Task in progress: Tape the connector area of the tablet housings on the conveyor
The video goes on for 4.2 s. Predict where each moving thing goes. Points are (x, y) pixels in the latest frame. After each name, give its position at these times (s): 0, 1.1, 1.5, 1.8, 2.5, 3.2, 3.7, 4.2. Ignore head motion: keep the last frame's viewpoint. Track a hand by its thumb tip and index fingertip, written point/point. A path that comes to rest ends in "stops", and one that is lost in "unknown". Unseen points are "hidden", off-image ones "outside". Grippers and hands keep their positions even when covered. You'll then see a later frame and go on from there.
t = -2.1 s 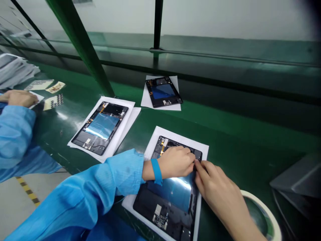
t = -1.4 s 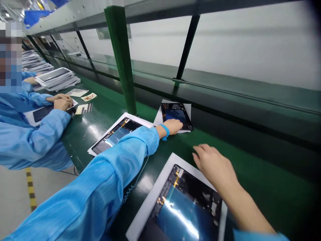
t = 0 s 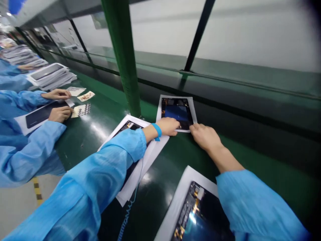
black tablet housing on white sheet: (177, 113) outside outside stops
left hand: (176, 134)/(176, 130) outside outside outside outside (208, 228)/(209, 199) (208, 229)/(208, 200) (203, 222)/(208, 198)
right hand: (195, 132)/(193, 133) outside outside unknown

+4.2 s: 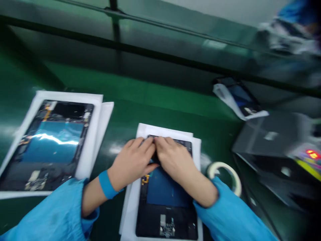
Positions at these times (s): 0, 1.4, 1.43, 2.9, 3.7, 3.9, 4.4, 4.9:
small piece of white tape: hidden (196, 161) (196, 161) (194, 157) (192, 157) (192, 164) (195, 159) (190, 152)
left hand: (154, 163)/(154, 145) (192, 158)/(187, 156) (191, 157)/(187, 155) (189, 155)/(186, 159) (191, 154)/(189, 158) (187, 153)/(187, 156) (186, 155)/(185, 156) (185, 155)/(183, 157)
right hand: (158, 149)/(154, 145) (200, 163)/(190, 154) (200, 163)/(190, 154) (202, 161)/(190, 152) (198, 165)/(189, 152) (196, 165)/(189, 154) (201, 162)/(195, 153) (194, 155)/(191, 149)

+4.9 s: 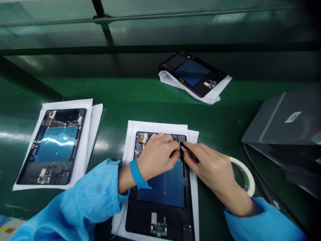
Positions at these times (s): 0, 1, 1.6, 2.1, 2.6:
black tablet housing on white sheet: (160, 184) (160, 184) (159, 186) (147, 184) (51, 160)
left hand: (177, 151)/(176, 153) (179, 152)/(176, 152) (117, 196)/(124, 173) (139, 189)/(138, 183) (14, 159)/(33, 145)
right hand: (186, 151)/(184, 145) (186, 158)/(181, 154) (185, 169)/(180, 155) unknown

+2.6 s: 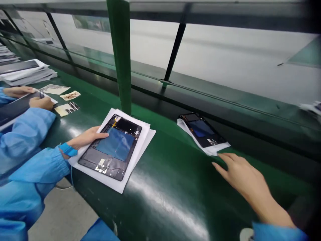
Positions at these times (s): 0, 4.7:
right hand: (215, 165)/(218, 157) outside

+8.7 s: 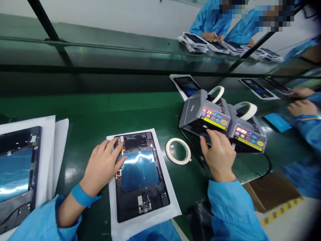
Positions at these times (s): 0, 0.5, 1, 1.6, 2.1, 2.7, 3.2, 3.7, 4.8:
small piece of white tape: hidden (204, 128) (181, 139) (158, 143) (156, 144) (156, 151) (155, 151) (155, 152) (153, 145)
left hand: (124, 156)/(123, 144) (125, 156)/(124, 144) (125, 158)/(123, 146) (152, 147)/(148, 149) (152, 148)/(152, 151) (152, 149)/(152, 151) (152, 148)/(151, 153) (151, 147)/(149, 151) (149, 147)/(148, 151)
right hand: (203, 139)/(208, 130) (201, 136)/(206, 127) (185, 143)/(182, 141) (161, 145)/(154, 142) (161, 146)/(154, 142) (158, 150)/(152, 143) (158, 151)/(154, 147) (158, 152)/(154, 149) (156, 147)/(154, 143)

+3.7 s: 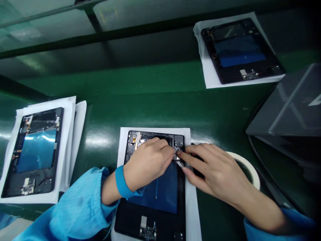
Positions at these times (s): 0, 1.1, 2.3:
small piece of white tape: (179, 162) (179, 150) (175, 151)
right hand: (185, 165)/(179, 156) (182, 153)/(181, 148) (179, 154)/(178, 152)

